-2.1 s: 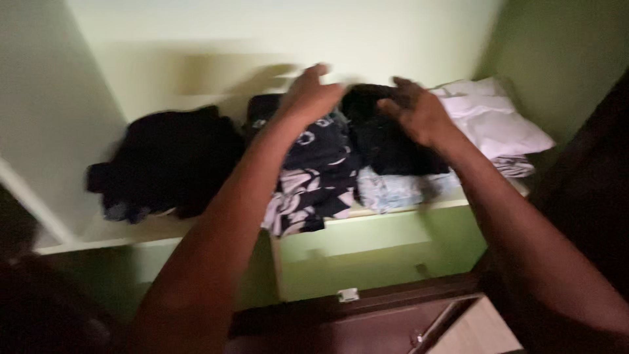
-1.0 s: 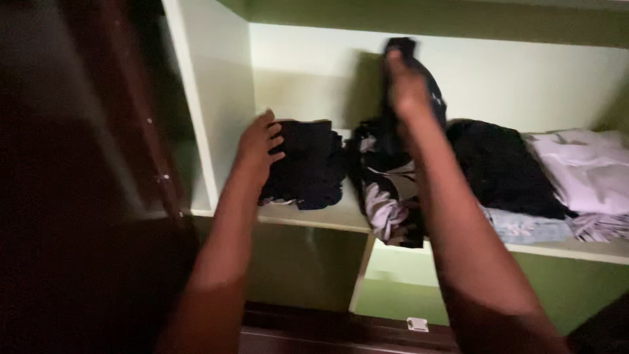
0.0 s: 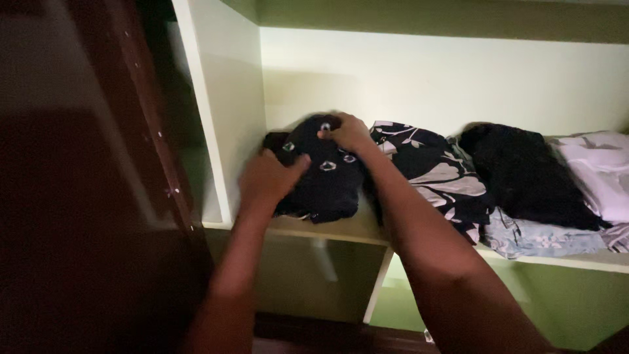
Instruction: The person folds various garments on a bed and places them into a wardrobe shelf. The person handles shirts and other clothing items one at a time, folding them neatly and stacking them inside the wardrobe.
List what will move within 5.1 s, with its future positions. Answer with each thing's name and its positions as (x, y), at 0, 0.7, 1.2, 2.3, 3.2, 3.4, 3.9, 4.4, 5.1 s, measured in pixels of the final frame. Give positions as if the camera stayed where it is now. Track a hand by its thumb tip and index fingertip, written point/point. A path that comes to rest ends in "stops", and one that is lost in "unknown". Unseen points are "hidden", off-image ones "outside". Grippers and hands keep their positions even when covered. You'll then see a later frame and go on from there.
black garment with small white motifs: (320, 165) (309, 168) (299, 166) (299, 166) (299, 166) (299, 166) hidden hidden hidden
plain black folded garment: (526, 177) (526, 177) (526, 177) (527, 170) outside outside (329, 118) (302, 166) (286, 167)
light blue patterned garment: (539, 236) (539, 236) (539, 236) (539, 236) (539, 236) (539, 236) (539, 236) (539, 236) (521, 185)
left hand: (304, 161)/(273, 159) (313, 171)/(309, 161) (385, 155)/(377, 148) (510, 165)/(486, 145) outside outside (318, 66)/(297, 51) (319, 154)/(307, 137) (405, 181)/(399, 152)
right hand: (316, 129)/(334, 116) (308, 150)/(310, 132) (459, 160)/(459, 172) (508, 183)/(517, 173) (593, 232)/outside (556, 240)/outside (317, 137)/(336, 96) (312, 181)/(320, 154) (527, 182)/(537, 189)

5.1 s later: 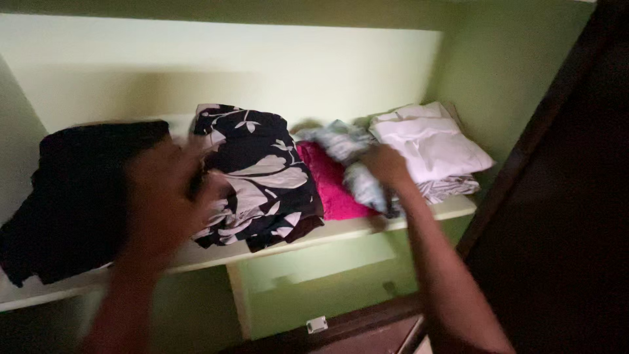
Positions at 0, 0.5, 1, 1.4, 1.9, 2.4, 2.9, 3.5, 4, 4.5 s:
black and white floral garment: (258, 175) (247, 157) (233, 148) (244, 159) (257, 166) (256, 177) stops
light blue patterned garment: (356, 162) (387, 151) (390, 158) (389, 160) (356, 165) (356, 171) stops
white folded garment: (432, 143) (432, 143) (432, 143) (432, 143) (432, 143) (432, 143) (432, 143) (425, 150) (421, 136) (430, 130)
left hand: (214, 189)/(204, 156) (265, 207)/(255, 172) (227, 179)/(226, 166) (251, 209)/(255, 172) (286, 214)/(289, 176) (378, 163)/(362, 147) (398, 139)/(388, 131) (401, 115)/(386, 100) (381, 132)/(372, 126) (385, 130)/(376, 113)
right hand: (362, 158)/(372, 162) (412, 152)/(400, 149) (415, 166)/(403, 161) (414, 167)/(405, 159) (319, 178)/(321, 151) (360, 194)/(365, 171) (369, 207)/(369, 181) (412, 138)/(426, 113) (410, 118)/(421, 89) (416, 167)/(413, 131)

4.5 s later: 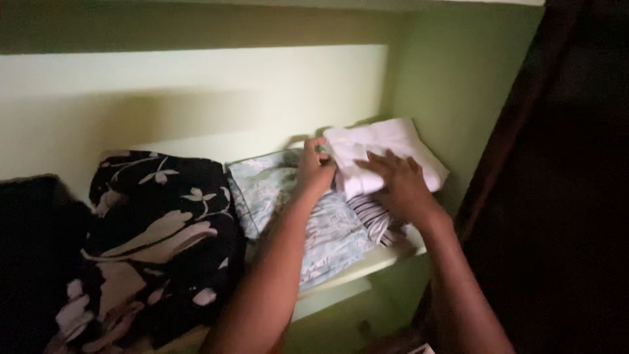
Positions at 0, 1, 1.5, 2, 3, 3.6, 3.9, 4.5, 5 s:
white folded garment: (381, 157) (380, 177) stops
left hand: (335, 161)/(322, 143) (366, 181)/(358, 159) (348, 168)/(335, 147) (220, 202)/(198, 182) (59, 284)/(7, 210) outside outside outside (30, 275)/outside
right hand: (368, 204)/(359, 162) (360, 159)/(364, 141) (358, 160)/(360, 147) (235, 192)/(250, 176) (69, 260)/(99, 206) (25, 215)/(59, 177) outside outside (96, 230)/(135, 198)

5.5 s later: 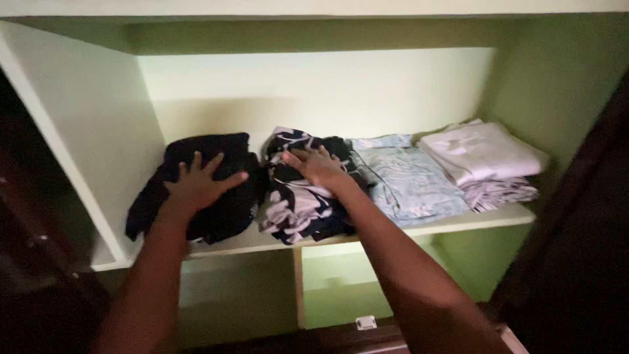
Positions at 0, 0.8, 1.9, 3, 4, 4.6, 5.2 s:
left hand: (247, 180)/(219, 155) (345, 194)/(314, 166) (475, 191)/(452, 147) (414, 208)/(396, 178) outside/(486, 331) outside outside
right hand: (282, 158)/(291, 149) (373, 173)/(384, 159) (462, 152)/(467, 140) (464, 232)/(476, 210) outside outside unknown

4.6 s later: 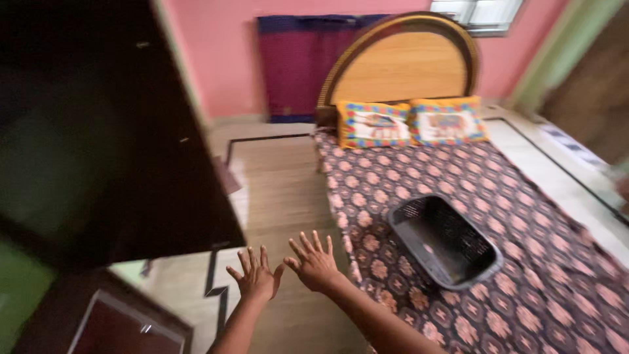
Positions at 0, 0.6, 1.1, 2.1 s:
left hand: (284, 265)/(261, 246) (356, 270)/(347, 241) (394, 304)/(394, 273) (436, 289)/(438, 262)
right hand: (285, 262)/(291, 240) (373, 271)/(386, 259) (419, 314)/(438, 310) (491, 337)/(509, 339)

